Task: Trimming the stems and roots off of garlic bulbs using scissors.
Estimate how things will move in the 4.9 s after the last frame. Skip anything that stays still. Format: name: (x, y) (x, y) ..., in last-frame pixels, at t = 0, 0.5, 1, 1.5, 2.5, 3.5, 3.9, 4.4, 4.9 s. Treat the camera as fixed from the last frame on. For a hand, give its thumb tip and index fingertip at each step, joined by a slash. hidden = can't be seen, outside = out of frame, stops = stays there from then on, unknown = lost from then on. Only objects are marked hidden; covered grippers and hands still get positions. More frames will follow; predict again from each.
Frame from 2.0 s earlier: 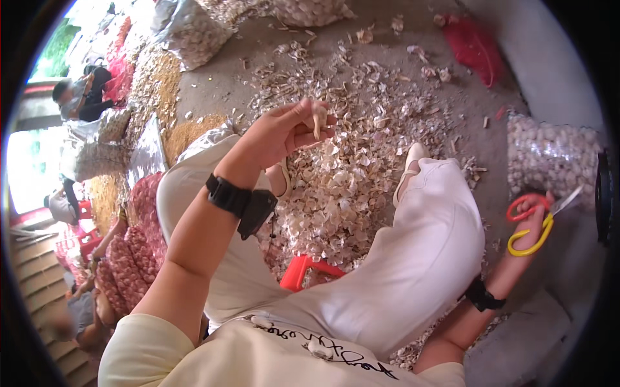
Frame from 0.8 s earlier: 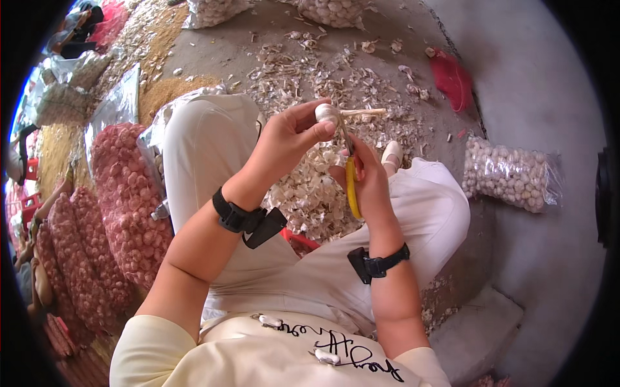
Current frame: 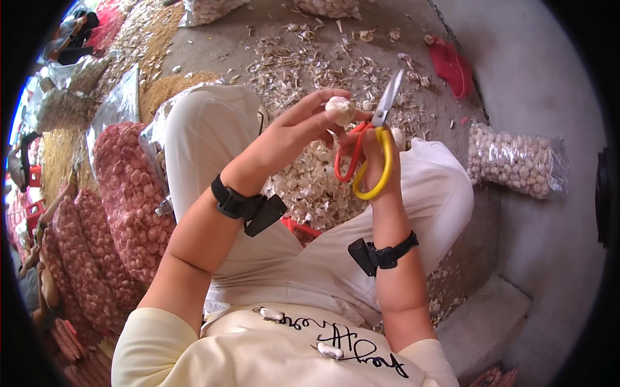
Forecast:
red and yellow handled scissors: (374, 131) (387, 136) (387, 139) (395, 133) (386, 133) (391, 135) (387, 134) stops
small white garlic bulb: (339, 109) (351, 125) (346, 126) (353, 121) (346, 133) stops
left hand: (332, 112)/(347, 97) (355, 139)/(353, 114) (349, 129)/(353, 112) (337, 113)/(351, 106) (348, 131)/(352, 120) (347, 131)/(348, 123) (351, 135)/(345, 124) (335, 111)/(337, 117) (350, 135)/(345, 123)
right hand: (360, 130)/(358, 118) (349, 136)/(373, 108) (351, 139)/(373, 112) (365, 131)/(380, 108) (361, 133)/(367, 111) (361, 136)/(373, 112) (356, 136)/(370, 112) (364, 134)/(373, 108) (355, 136)/(368, 108)

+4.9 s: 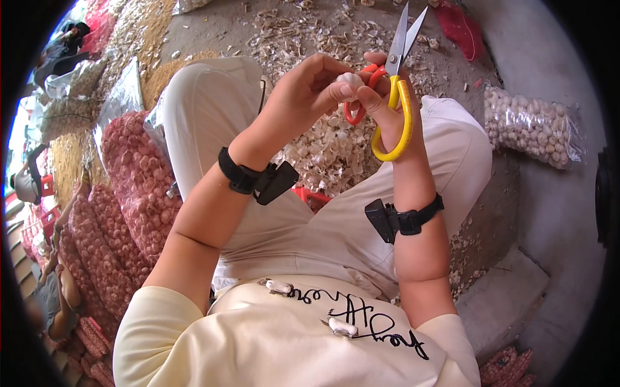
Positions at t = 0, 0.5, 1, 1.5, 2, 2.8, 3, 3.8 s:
red and yellow handled scissors: (391, 81) (392, 83) (399, 80) (391, 80) (390, 88) (423, 88) (421, 88) (551, 155)
left hand: (352, 89)/(347, 78) (340, 71)/(345, 80) (341, 72)/(341, 58) (337, 69)/(344, 68) (334, 69)/(335, 60) (133, 59)/(130, 60) (143, 145)/(144, 144) outside
right hand: (357, 88)/(370, 60) (359, 90)/(369, 63) (375, 83)/(378, 57) (371, 84)/(372, 59) (353, 98)/(373, 63) (403, 78)/(409, 61) (388, 76)/(393, 59) (565, 149)/(558, 126)

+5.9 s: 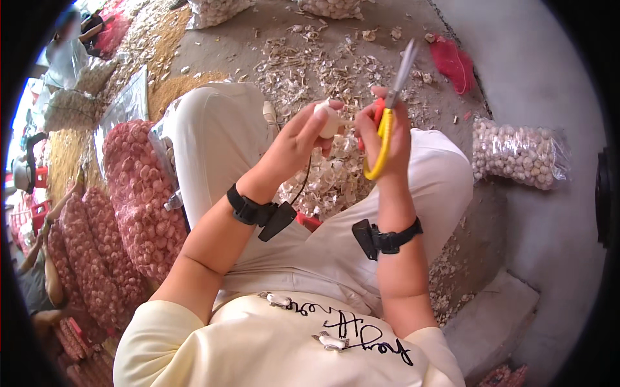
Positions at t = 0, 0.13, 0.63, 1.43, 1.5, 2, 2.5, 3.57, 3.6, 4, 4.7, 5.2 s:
red and yellow handled scissors: (387, 114) (387, 125) (344, 147) (343, 146) (342, 146) (359, 138) (372, 134) (386, 129) (386, 129) (370, 137) (375, 136) (370, 143)
round white garlic bulb: (327, 120) (314, 106) (317, 109) (320, 110) (321, 111) (321, 111) (336, 140) (350, 125) (351, 124) (345, 134) (351, 131) (346, 137)
left hand: (322, 110)/(340, 106) (299, 91)/(328, 95) (303, 92)/(321, 100) (316, 97)/(319, 104) (316, 97)/(319, 103) (302, 93)/(334, 102) (331, 113)/(344, 124) (346, 130)/(351, 119) (347, 132)/(350, 119) (349, 139)/(345, 121) (336, 121)/(338, 106) (329, 116)/(333, 124)
right hand: (358, 115)/(373, 93) (364, 130)/(372, 111) (322, 159)/(338, 131) (326, 151)/(328, 135) (325, 151)/(328, 135) (351, 134)/(342, 128) (350, 136)/(355, 117) (363, 130)/(370, 109) (363, 129)/(370, 108) (339, 141)/(355, 113) (342, 143)/(361, 112) (337, 153)/(353, 119)

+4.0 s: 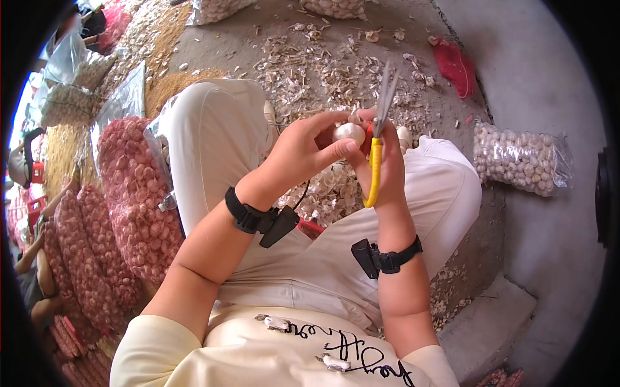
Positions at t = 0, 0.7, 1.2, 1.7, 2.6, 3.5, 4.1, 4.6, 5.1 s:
red and yellow handled scissors: (376, 140) (381, 140) (376, 147) (373, 144) (384, 139) (394, 137) (374, 143) (394, 142) (389, 138)
round white garlic bulb: (350, 136) (356, 133) (350, 140) (350, 133) (355, 130) (359, 134) (353, 132) (347, 124) (353, 141)
left hand: (354, 142)/(350, 123) (341, 122)/(342, 107) (332, 117)/(337, 125) (342, 128)/(341, 123) (339, 128)/(339, 118) (353, 144)/(354, 120) (342, 129)/(341, 128) (352, 135)/(353, 106) (357, 155)/(348, 127)
right hand: (343, 144)/(360, 115) (346, 146)/(366, 114) (340, 156)/(358, 121) (342, 152)/(362, 119) (347, 146)/(366, 118) (364, 140)/(377, 112) (343, 148)/(365, 114) (356, 140)/(376, 110) (368, 146)/(369, 112)

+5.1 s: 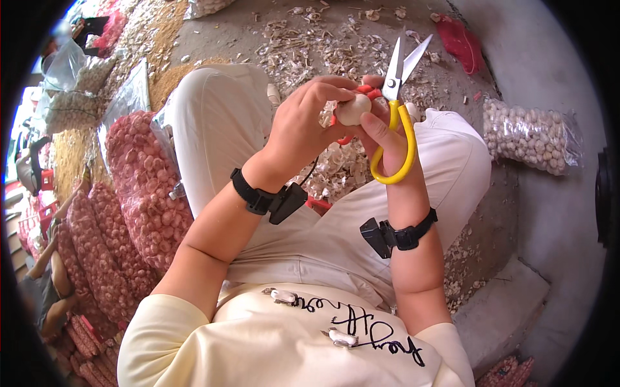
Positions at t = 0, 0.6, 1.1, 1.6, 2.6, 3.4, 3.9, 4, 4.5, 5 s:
red and yellow handled scissors: (389, 104) (401, 101) (403, 109) (404, 109) hidden hidden hidden hidden hidden hidden
round white garlic bulb: (353, 109) (329, 65) hidden hidden hidden hidden hidden hidden hidden hidden
large garlic bulb with ragged skin: hidden hidden hidden hidden hidden hidden (371, 41) (381, 47) (356, 53) (455, 108)
left hand: (358, 125)/(345, 96) (322, 60)/(326, 46) (140, 136)/(143, 136) (158, 153)/(167, 148) (303, 29)/(303, 21) (302, 23)/(306, 12) (358, 22)/(376, 39) (371, 30)/(386, 45) (363, 60)/(360, 56) (450, 113)/(460, 106)
right hand: (367, 113)/(367, 81) (377, 96)/(385, 77) (387, 106)/(392, 90) (387, 105)/(390, 90) (452, 200)/(438, 195) (429, 195)/(417, 189) (427, 177)/(420, 170) (429, 172)/(423, 165) (464, 180)/(464, 168) (450, 127)/(452, 118)

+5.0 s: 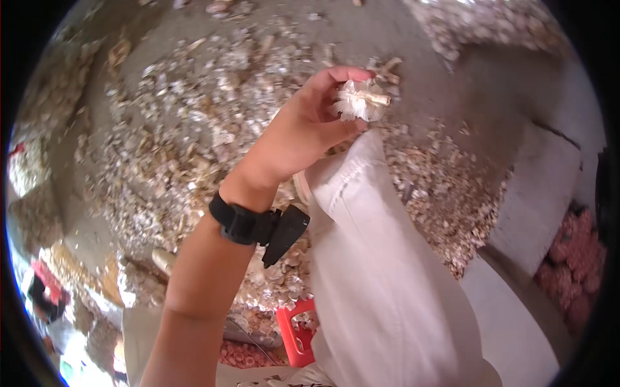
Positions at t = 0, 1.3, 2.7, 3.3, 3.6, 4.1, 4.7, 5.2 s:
large garlic bulb with ragged skin: (360, 101) outside outside outside outside outside outside outside
left hand: (358, 131)/(369, 80) outside outside outside outside outside outside outside

